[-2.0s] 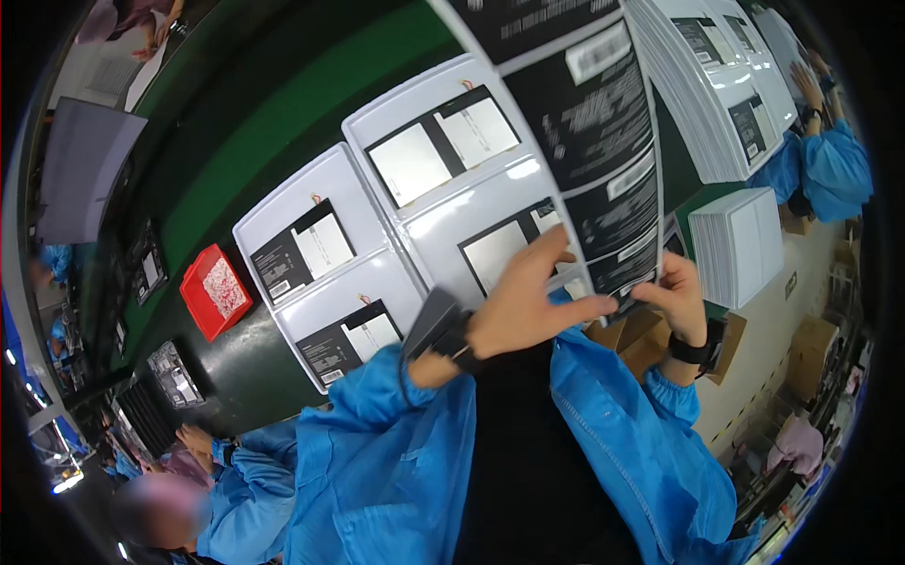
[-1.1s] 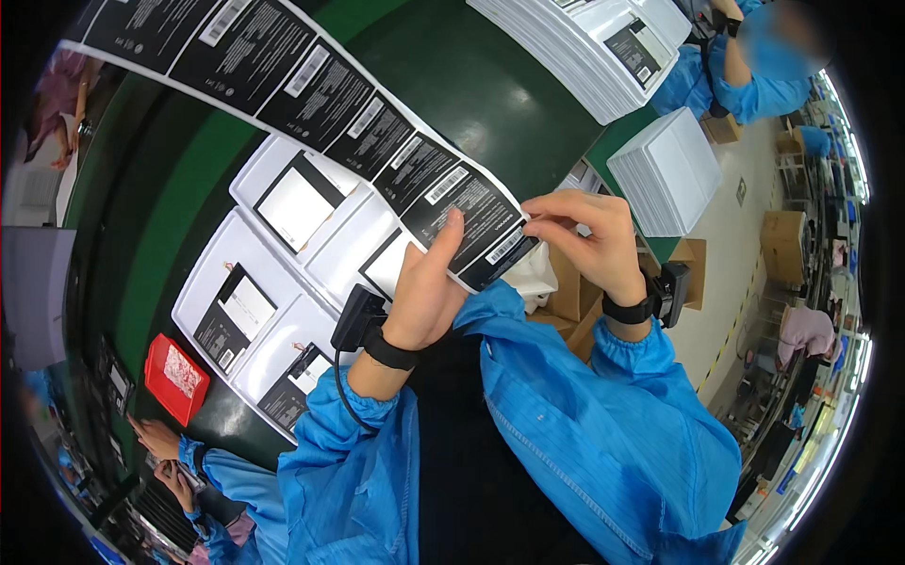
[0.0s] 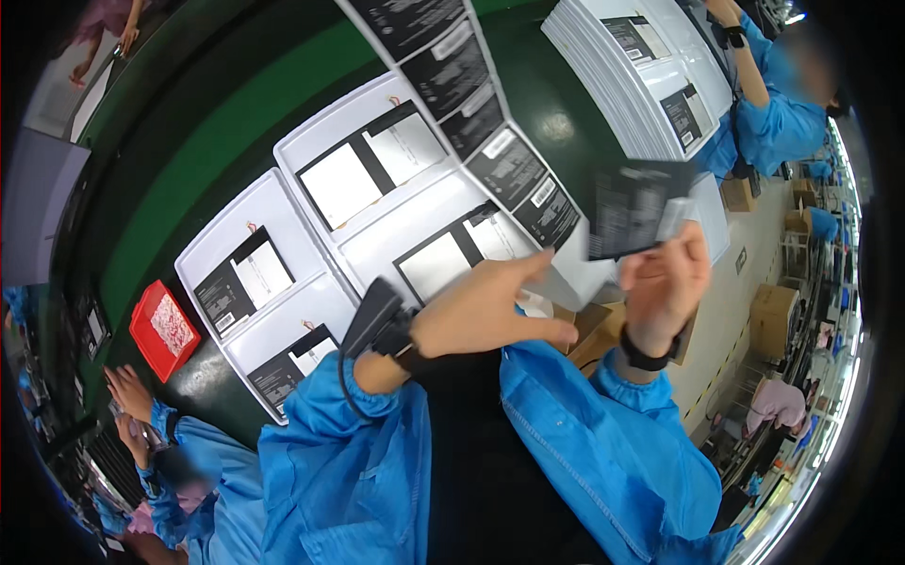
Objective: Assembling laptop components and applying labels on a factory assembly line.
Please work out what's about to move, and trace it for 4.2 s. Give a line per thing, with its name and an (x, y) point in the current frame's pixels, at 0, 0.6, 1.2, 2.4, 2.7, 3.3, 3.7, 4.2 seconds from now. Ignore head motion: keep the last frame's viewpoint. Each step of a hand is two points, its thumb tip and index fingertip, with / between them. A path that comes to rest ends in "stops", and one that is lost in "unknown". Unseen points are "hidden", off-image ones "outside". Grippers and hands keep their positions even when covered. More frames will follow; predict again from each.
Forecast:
long strip of black labels: (474, 120) (448, 31) (448, 31) (464, 80) (482, 72) (500, 65) (460, 75) (519, 102)
black barcode label: (639, 209) (377, 267) (349, 187) stops
black barcode label: (547, 215) hidden hidden (551, 234) (552, 242) (545, 235) (552, 224) (466, 261)
left hand: (561, 323)/(544, 265) (357, 282)/(351, 301) (291, 234)/(295, 202) (542, 219)/(539, 207) (520, 196)/(538, 190) (522, 182)/(534, 175) (507, 157)/(525, 159) (474, 279)/(474, 261)
right hand: (673, 242)/(672, 236) (414, 249)/(419, 235) (384, 170)/(393, 172) (572, 217)/(574, 204) (577, 219)/(575, 210) (579, 211)/(578, 199) (602, 206)/(606, 201) (539, 255)/(543, 229)

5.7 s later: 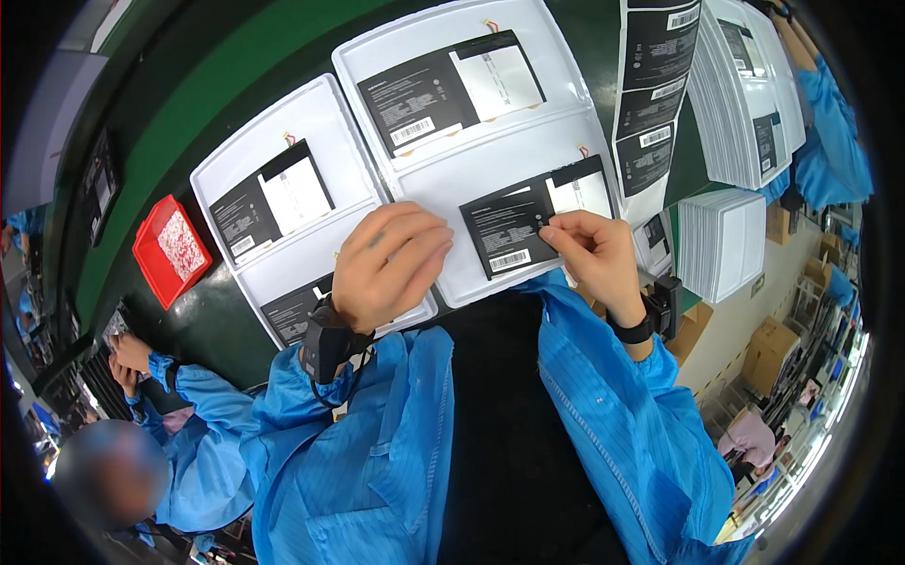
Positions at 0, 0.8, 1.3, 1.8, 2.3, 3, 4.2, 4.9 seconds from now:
long strip of black labels: (653, 99) (653, 99) (653, 99) (653, 99) (644, 61) (632, 57) outside outside
black barcode label: (419, 103) (419, 103) (413, 100) (233, 218) stops
black barcode label: (511, 229) (502, 216) (518, 243) (299, 326) (288, 316) stops
black barcode label: hidden hidden hidden hidden (650, 199) (662, 283) (537, 147) (436, 165)
black barcode label: hidden hidden hidden hidden (644, 153) (654, 216) hidden hidden
white tray with two batteries: (484, 148) (484, 148) (495, 135) (303, 225) stops
left hand: (433, 245)/(443, 231) (551, 290)/(549, 223) (404, 195)/(390, 206) (232, 284)/(219, 265) (239, 272)/(219, 257) (641, 209)/(657, 203) (526, 223)/(529, 172) (387, 190)/(377, 194)
right hand: (546, 235)/(546, 231) (616, 169)/(626, 155) (645, 175)/(652, 173) (472, 225)/(473, 215) (665, 163)/(674, 142) (684, 263)/(699, 256) (600, 162)/(611, 152) (467, 153)/(475, 139)

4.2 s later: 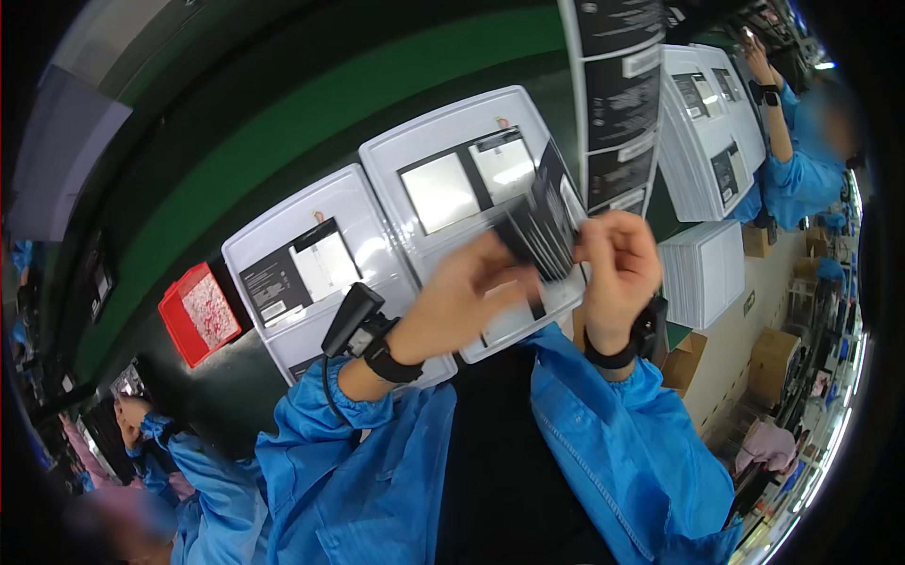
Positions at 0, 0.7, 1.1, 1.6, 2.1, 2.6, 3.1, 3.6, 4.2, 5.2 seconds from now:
long strip of black labels: (619, 106) (619, 106) (619, 106) (619, 106) (619, 106) (619, 106) (560, 106) (542, 100) (567, 98) (598, 154)
black barcode label: (542, 226) (461, 246) (448, 196) (446, 197) (444, 195) (448, 189) stops
black barcode label: hidden hidden hidden hidden hidden hidden (638, 210) (635, 224) (644, 219) (502, 309)
left hand: (537, 283)/(533, 244) (416, 266)/(406, 269) (384, 224)/(379, 210) (378, 228)/(394, 196) (387, 233)/(418, 200) (483, 256)/(451, 188) (593, 199)/(594, 180) (559, 160)/(588, 168) (572, 297)/(553, 220) (431, 322)/(438, 302)
right hand: (587, 231)/(595, 222) (482, 233)/(486, 220) (472, 183)/(479, 188) (469, 185)/(476, 185) (466, 183)/(473, 186) (554, 387)/(517, 349) (629, 201)/(632, 190) (621, 212)/(624, 203) (663, 248)/(658, 240) (529, 295)/(527, 295)

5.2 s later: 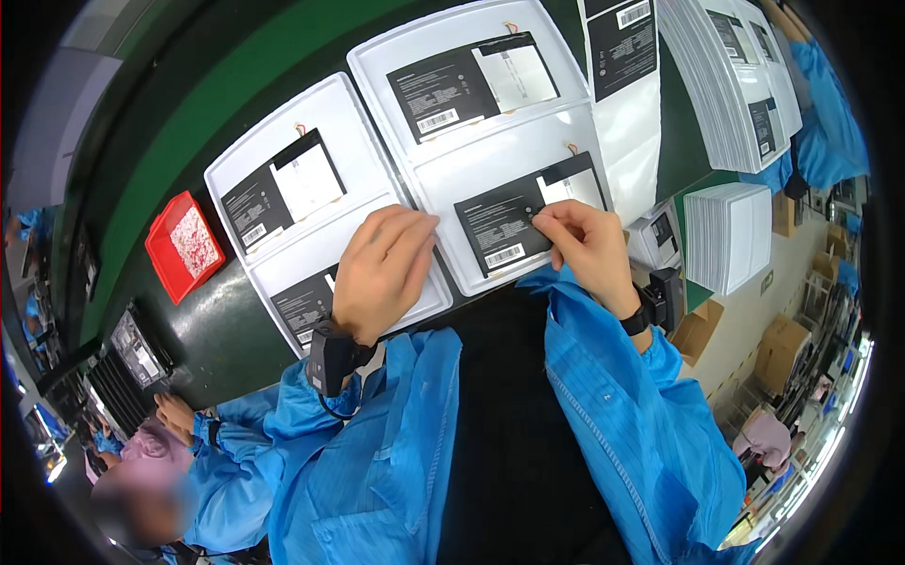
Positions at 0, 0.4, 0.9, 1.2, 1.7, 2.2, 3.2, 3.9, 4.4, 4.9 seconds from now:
long strip of black labels: (622, 64) (622, 64) (622, 64) (622, 64) (622, 64) (622, 64) (518, 65) (515, 55) (567, 88) (676, 54)
black barcode label: (443, 95) (443, 95) (443, 95) (443, 95) (316, 131) (261, 204) stops
black barcode label: (503, 226) (504, 224) (508, 212) (508, 212) (365, 278) (308, 306) stops
black barcode label: hidden hidden hidden hidden (643, 41) (643, 41) (634, 254) (623, 248) (747, 324) (468, 181)
black barcode label: hidden hidden hidden hidden outside outside (602, 213) (592, 198) (619, 191) hidden
white tray with two batteries: (498, 141) (498, 141) (498, 141) (499, 140) (385, 169) (327, 221) (312, 220) stops
left hand: (425, 245)/(433, 220) (435, 257)/(466, 230) (539, 298)/(569, 243) (448, 209)/(427, 192) (294, 224)/(272, 214) (254, 272)/(241, 262) (615, 230)/(614, 218) (602, 194)/(612, 191) (632, 276)/(617, 224) (454, 199)/(451, 194)
right hand: (541, 221)/(539, 222) (542, 222)/(539, 222) (609, 149)/(622, 134) (612, 138)/(614, 133) (517, 175)/(523, 161) (655, 100)/(668, 79) (647, 261)/(658, 249) (641, 238)/(650, 228) (766, 280)/(761, 262) (517, 154)/(532, 110)

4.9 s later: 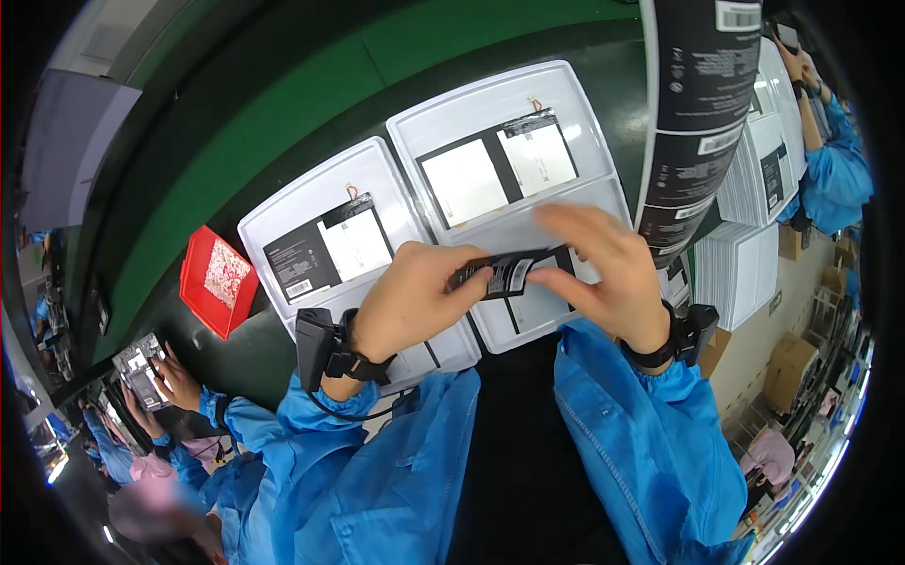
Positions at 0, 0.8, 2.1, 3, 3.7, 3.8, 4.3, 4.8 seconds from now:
long strip of black labels: (696, 127) (696, 127) (616, 122) (614, 132) (629, 127) (628, 120) (668, 148) (668, 148)
black barcode label: (506, 273) (467, 180) stops
black barcode label: hidden hidden (653, 262) (658, 279) (656, 278) (657, 282) (556, 299) (517, 354)
left hand: (488, 275)/(484, 267) (407, 207)/(407, 184) (646, 244)/(652, 242) (655, 246)/(658, 227) (657, 237)/(667, 227) (652, 218)/(656, 210) (545, 299)/(546, 297) (515, 351)/(505, 352)
right hand: (549, 245)/(565, 205) (502, 175)/(501, 177) (671, 247)/(674, 236) (679, 256)/(688, 255) (674, 258)/(687, 254) (684, 259)/(695, 258) (610, 304)/(611, 291) (543, 342)/(547, 330)

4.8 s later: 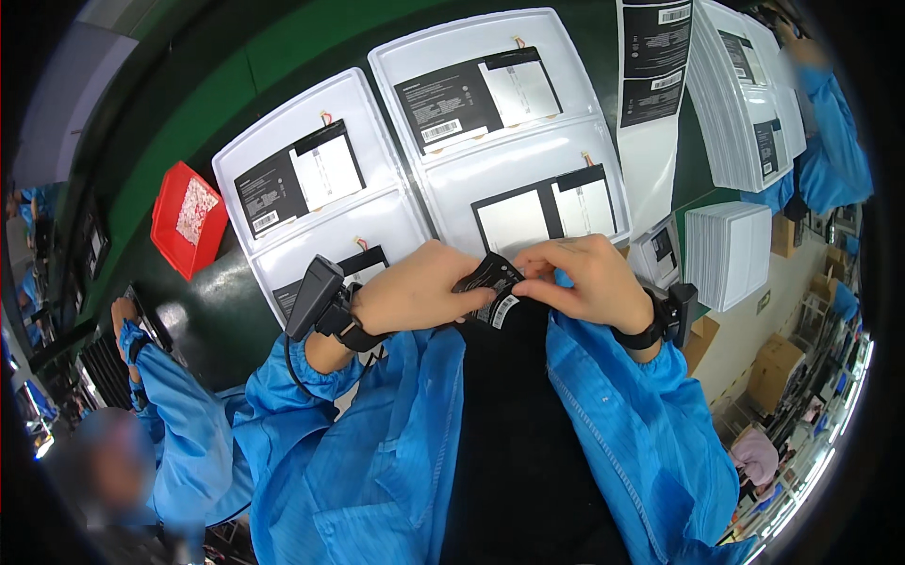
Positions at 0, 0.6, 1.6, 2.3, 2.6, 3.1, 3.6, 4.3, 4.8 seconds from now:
long strip of black labels: (653, 78) (653, 78) (653, 78) (653, 78) (653, 78) (653, 78) (634, 32) (551, 65) (551, 44)
black barcode label: (447, 106) (447, 106) (447, 106) (447, 106) (442, 108) (256, 199) (269, 199) stops
black barcode label: (493, 290) (518, 230) (517, 227) (529, 225) (528, 233) (332, 297) stops
white tray with two batteries: (505, 145) (505, 145) (505, 145) (505, 145) (512, 142) (324, 208) (325, 224) (339, 208) (339, 208)
left hand: (492, 294)/(481, 297) (430, 231)/(433, 203) (447, 249)/(481, 230) (506, 253)/(493, 225) (423, 194)/(405, 204) (253, 271)/(242, 260) (264, 273)/(250, 257) (630, 215)/(631, 214) (638, 220)/(642, 215)
right hand: (524, 284)/(529, 273) (548, 226)/(550, 229) (553, 228)/(551, 228) (615, 179)/(621, 173) (640, 185)/(645, 178) (468, 228)/(465, 218) (654, 146)/(662, 122) (631, 265)/(638, 253) (659, 237)/(665, 225)

